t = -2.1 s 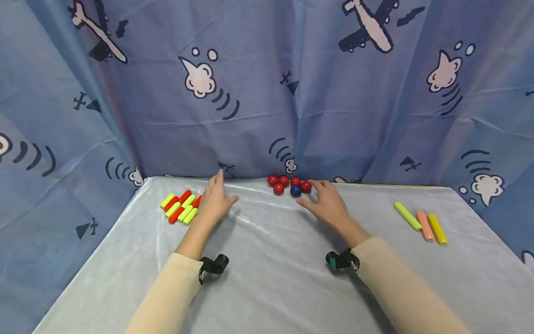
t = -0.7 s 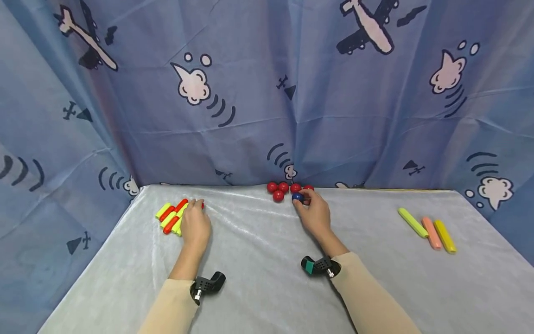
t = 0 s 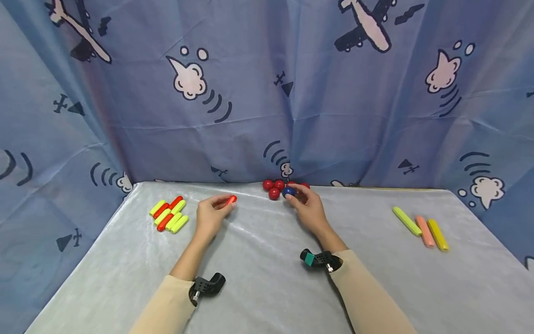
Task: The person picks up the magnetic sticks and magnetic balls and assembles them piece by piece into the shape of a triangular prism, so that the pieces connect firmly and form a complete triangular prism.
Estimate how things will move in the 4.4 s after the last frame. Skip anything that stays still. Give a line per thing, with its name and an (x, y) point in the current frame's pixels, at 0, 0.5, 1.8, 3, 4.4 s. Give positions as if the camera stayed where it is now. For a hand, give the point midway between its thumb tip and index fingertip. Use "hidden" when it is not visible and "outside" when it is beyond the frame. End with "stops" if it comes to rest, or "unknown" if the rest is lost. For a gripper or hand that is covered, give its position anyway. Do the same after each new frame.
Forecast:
blue magnetic ball: (290, 192) (280, 197) (271, 211) (284, 215) (291, 208)
red magnetic stick: (230, 200) (250, 210) (258, 217) (274, 205) (282, 196)
left hand: (243, 200) (262, 210) (270, 215) (280, 196) (285, 190)
right hand: (296, 191) (288, 197) (279, 211) (285, 202) (295, 195)

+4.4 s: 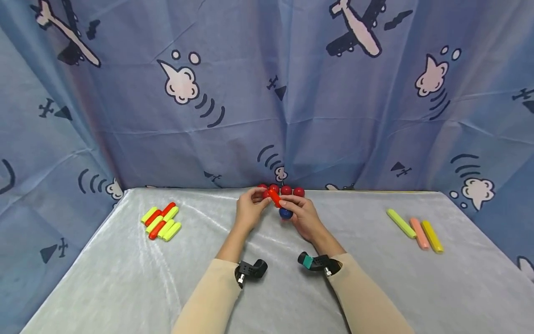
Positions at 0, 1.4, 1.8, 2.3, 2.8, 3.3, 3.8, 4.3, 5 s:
blue magnetic ball: (285, 212) (286, 218) (289, 224) stops
red magnetic stick: (276, 199) (279, 203) (283, 210) stops
red magnetic ball: (267, 194) (273, 189) (277, 192) stops
yellow-green magnetic stick: (172, 231) (172, 231) (172, 231) (172, 231) (172, 231) (172, 231) (181, 223) (201, 219) (261, 205)
left hand: (279, 194) (281, 183) (282, 185) (263, 189) (217, 201) (189, 218) (191, 223) (216, 215) (274, 199)

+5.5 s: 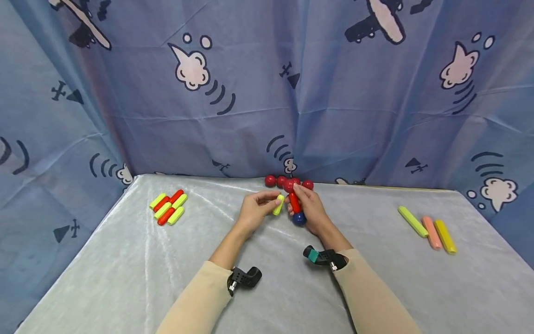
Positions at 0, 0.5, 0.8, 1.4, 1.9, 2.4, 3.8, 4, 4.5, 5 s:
blue magnetic ball: (299, 219) (299, 219) (299, 219) (298, 219) (302, 223) (311, 223) (288, 216) (286, 215) (276, 214) (271, 213)
red magnetic stick: (295, 203) (295, 205) (294, 204) (291, 203) (296, 210) (309, 207) (301, 206) (299, 206) (292, 209) (288, 212)
red magnetic ball: (290, 186) (289, 186) (288, 186) (284, 187) (289, 190) (306, 188) (315, 195) (314, 194) (308, 205) (305, 213)
yellow-green magnetic stick: (279, 205) (278, 204) (277, 204) (277, 202) (276, 205) (290, 197) (299, 189) (299, 188) (296, 191) (297, 198)
red magnetic ball: (270, 181) (270, 181) (270, 181) (270, 181) (270, 181) (270, 181) (280, 179) (283, 181) (287, 180) (290, 184)
left hand: (289, 197) (289, 196) (289, 196) (288, 195) (288, 195) (281, 191) (291, 177) (294, 178) (297, 178) (283, 177)

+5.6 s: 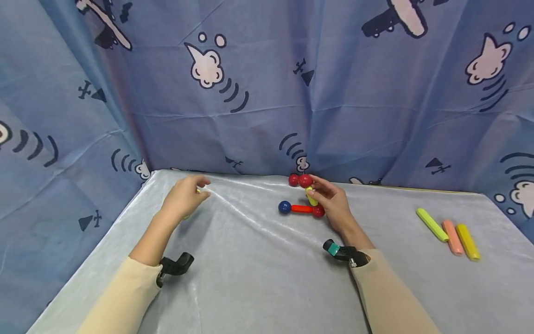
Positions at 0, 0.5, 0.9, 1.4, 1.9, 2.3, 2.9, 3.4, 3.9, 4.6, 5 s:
blue magnetic ball: (285, 208) (284, 208) (285, 208) (284, 209) (284, 209) (284, 210) (286, 212) (281, 213) (279, 218) stops
red magnetic stick: (301, 210) (301, 209) (302, 209) (302, 210) (301, 210) (301, 210) (302, 212) (298, 212) (295, 217) stops
yellow-green magnetic stick: (311, 196) (311, 196) (311, 196) (311, 197) (311, 198) (312, 198) (311, 198) (305, 198) (302, 205) stops
red magnetic ball: (305, 181) (305, 181) (305, 181) (305, 182) (305, 182) (305, 181) (302, 183) (297, 183) (293, 193) stops
yellow-green magnetic stick: (192, 207) (194, 205) (206, 198) (270, 188) (288, 191) (291, 193) (294, 195) (290, 196) (288, 203) stops
left hand: (220, 187) (203, 202) (217, 197) (283, 185) (300, 186) (304, 190) (305, 194) (301, 194) (299, 202) (285, 221) (279, 218)
right hand: (317, 183) (318, 183) (317, 183) (317, 184) (317, 184) (318, 185) (316, 185) (313, 189) (307, 206) (306, 214) (308, 214)

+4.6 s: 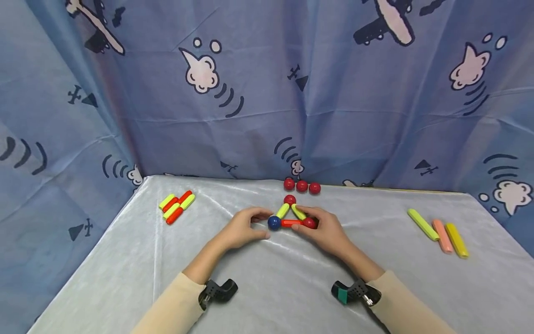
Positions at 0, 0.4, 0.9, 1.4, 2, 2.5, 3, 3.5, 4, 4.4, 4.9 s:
yellow-green magnetic stick: (188, 201) (188, 201) (190, 200) (192, 199) (196, 191) (193, 188) (199, 193) (185, 188) (236, 184) (267, 207) (268, 209)
left hand: (281, 224) (275, 221) (216, 193) (205, 196) (210, 187) (205, 183) (214, 189) (200, 183) (251, 184) (282, 206) (283, 208)

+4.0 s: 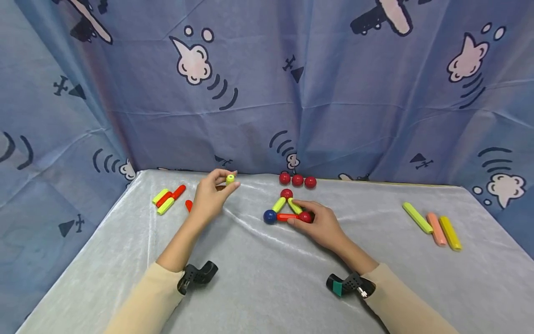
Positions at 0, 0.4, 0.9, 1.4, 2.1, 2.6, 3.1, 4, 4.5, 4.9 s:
blue magnetic ball: (270, 217) (268, 217) (263, 218) (258, 213) (262, 208) (279, 200) stops
red magnetic stick: (286, 217) (284, 219) (281, 221) (271, 223) (264, 223) (273, 212) stops
red magnetic ball: (305, 217) (304, 219) (298, 223) (285, 235) (268, 240) (266, 225) stops
yellow-green magnetic stick: (295, 206) (294, 208) (291, 210) (287, 218) (281, 227) (282, 223) stops
red magnetic ball: (286, 194) (286, 196) (286, 197) (289, 204) (293, 218) (301, 220) stops
yellow-green magnetic stick: (279, 204) (278, 205) (276, 206) (274, 209) (276, 213) (289, 211) stops
yellow-green magnetic stick: (230, 179) (263, 202) (263, 204) (258, 201) (260, 198) (280, 189) stops
left hand: (246, 179) (277, 201) (278, 203) (272, 208) (270, 204) (262, 197) (209, 188) (182, 201) stops

